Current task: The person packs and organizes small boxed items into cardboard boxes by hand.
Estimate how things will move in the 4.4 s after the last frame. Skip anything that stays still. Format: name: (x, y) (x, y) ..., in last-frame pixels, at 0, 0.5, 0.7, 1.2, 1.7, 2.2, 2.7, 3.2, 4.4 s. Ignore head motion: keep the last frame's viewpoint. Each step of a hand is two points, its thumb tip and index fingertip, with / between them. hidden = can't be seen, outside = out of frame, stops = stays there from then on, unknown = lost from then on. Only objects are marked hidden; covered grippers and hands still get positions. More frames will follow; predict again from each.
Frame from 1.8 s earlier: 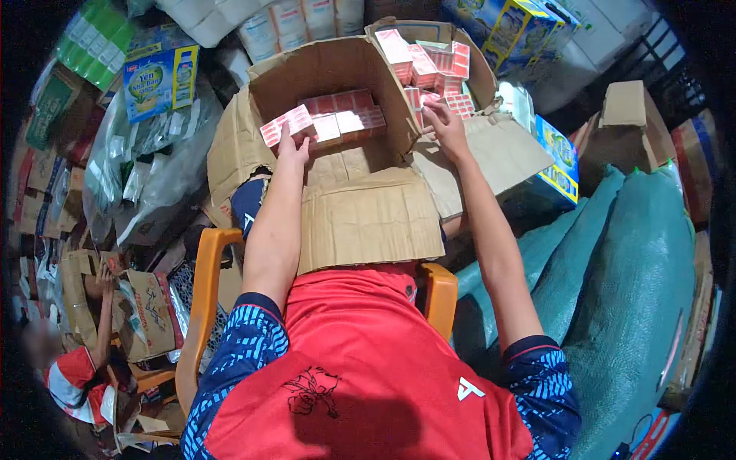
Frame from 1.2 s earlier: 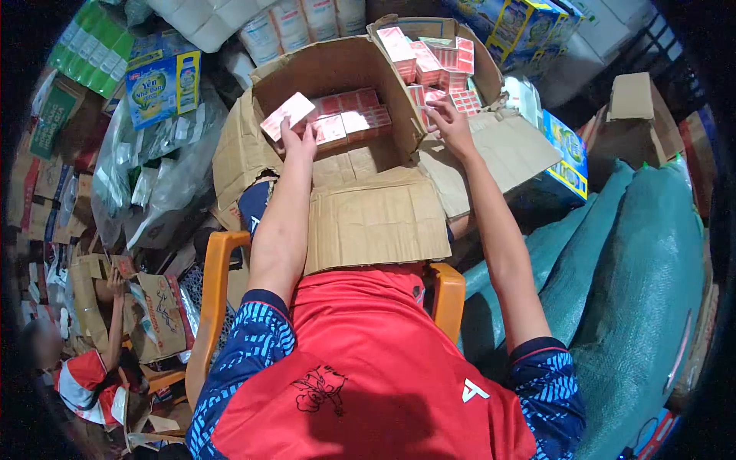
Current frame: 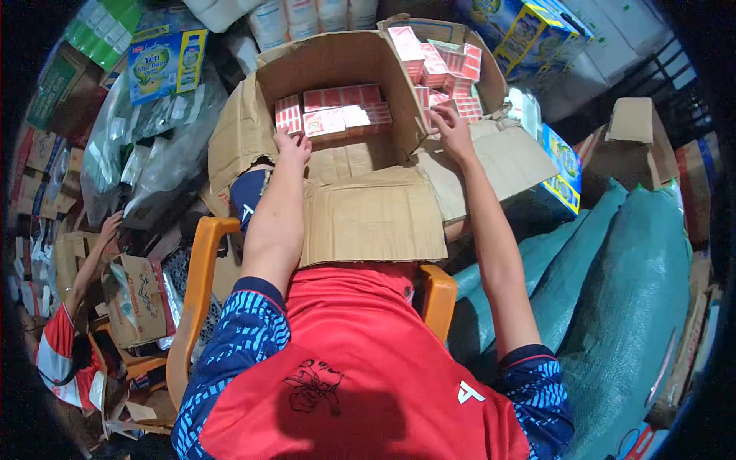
red and white pack of small boxes: (438, 105) (445, 109) (442, 109) (442, 106) (434, 81) (426, 90) (384, 93) (303, 104) (280, 110)
left hand: (282, 126)/(293, 132) (300, 119)/(302, 124) (311, 119)/(312, 124) (320, 119)/(325, 126) (375, 101)/(364, 83) (417, 111)/(389, 68) (386, 116)/(360, 94) (308, 103)/(301, 121) (286, 115)/(293, 108)
right hand: (430, 113)/(431, 110) (422, 130)/(437, 98) (429, 133)/(443, 104) (426, 124)/(430, 122) (443, 105)/(441, 97) (455, 114)/(451, 92) (469, 100)/(462, 92) (479, 109)/(474, 107) (482, 108)/(476, 107)

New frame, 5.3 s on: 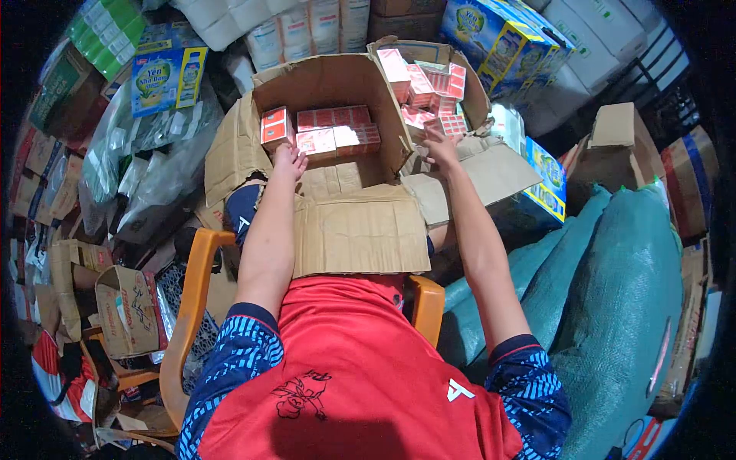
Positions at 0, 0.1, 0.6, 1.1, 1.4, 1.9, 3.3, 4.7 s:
red and white pack of small boxes: (451, 125) (450, 127) (446, 127) (442, 121) (442, 119) (442, 120) (447, 309) (310, 93)
left hand: (289, 144)/(294, 144) (289, 143)/(294, 144) (290, 142)/(296, 142) (295, 140)/(297, 142) (307, 138)/(308, 140) (315, 141)/(316, 144) (515, 243)/(412, 57) (322, 94)/(286, 92)
right hand: (425, 142)/(427, 129) (426, 142)/(428, 129) (440, 136)/(454, 134) (456, 131)/(458, 128) (437, 126)/(460, 121) (445, 126)/(458, 129) (471, 115)/(460, 111) (470, 118)/(461, 115)

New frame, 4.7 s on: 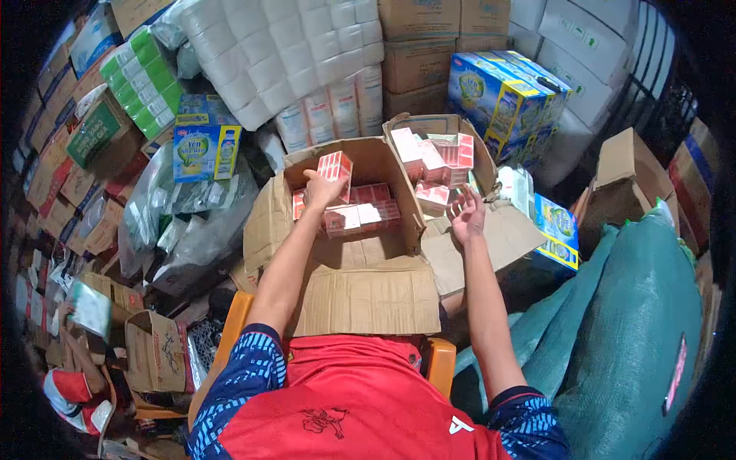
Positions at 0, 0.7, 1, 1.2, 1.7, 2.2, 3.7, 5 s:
red and white pack of small boxes: (335, 175) (334, 200) stops
red and white pack of small boxes: (406, 149) (406, 149) (406, 149) (406, 149) (406, 149) (412, 150) (375, 222) (355, 218)
left hand: (345, 178)/(313, 176) (337, 221)/(329, 213) (339, 221)/(327, 215) (327, 213)/(321, 207) (336, 237)/(336, 215) (343, 243)/(344, 235) (369, 251)/(362, 215) (351, 225)/(356, 233)
right hand: (473, 190)/(466, 187) (431, 212)/(442, 197) (435, 209)/(441, 199) (434, 208)/(438, 198) (412, 168)/(418, 155) (413, 179)/(414, 164) (374, 217)/(370, 225) (365, 224)/(366, 214)

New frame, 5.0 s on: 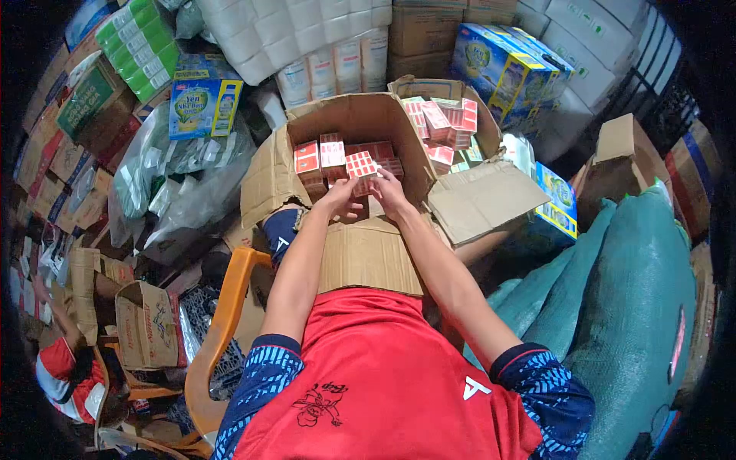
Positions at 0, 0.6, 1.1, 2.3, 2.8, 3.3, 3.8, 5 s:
red and white pack of small boxes: (361, 171) (362, 166) (357, 162) (355, 150) stops
red and white pack of small boxes: (439, 158) (439, 158) (439, 158) (439, 158) (439, 158) (439, 158) (439, 156) (425, 141)
left hand: (358, 177)/(361, 187) (362, 188)/(361, 195) (366, 198)/(364, 190) (389, 189)/(367, 159) (385, 189)/(377, 171) (364, 203)/(360, 201) stops
right hand: (372, 177)/(372, 168) (368, 178)/(372, 170) (370, 177)/(382, 167) (405, 168)/(400, 169) (416, 133)/(411, 122) (440, 159)/(442, 155) (442, 156)/(439, 158) (433, 141)/(413, 150)

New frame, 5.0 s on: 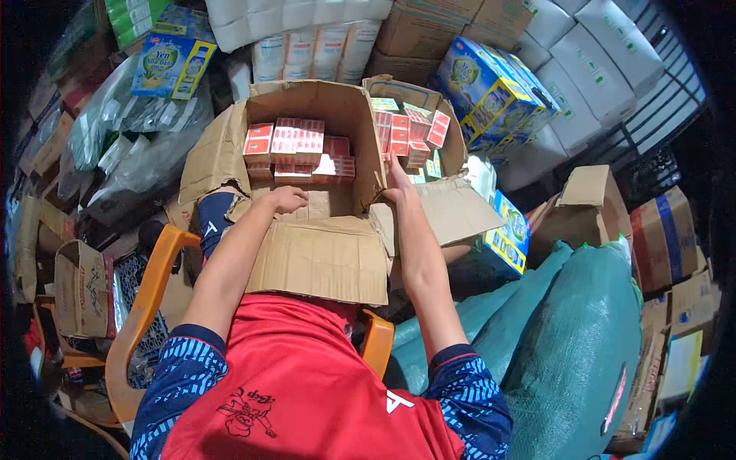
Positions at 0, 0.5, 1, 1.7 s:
red and white pack of small boxes: (385, 146) (387, 151) (383, 128) (315, 138)
left hand: (307, 204)/(307, 200) (307, 200)/(303, 200) (318, 177)/(301, 136) (323, 174)/(310, 149)
right hand: (393, 148)/(371, 153) (386, 158)/(393, 159) (391, 159)/(397, 144) (401, 162)/(418, 144)

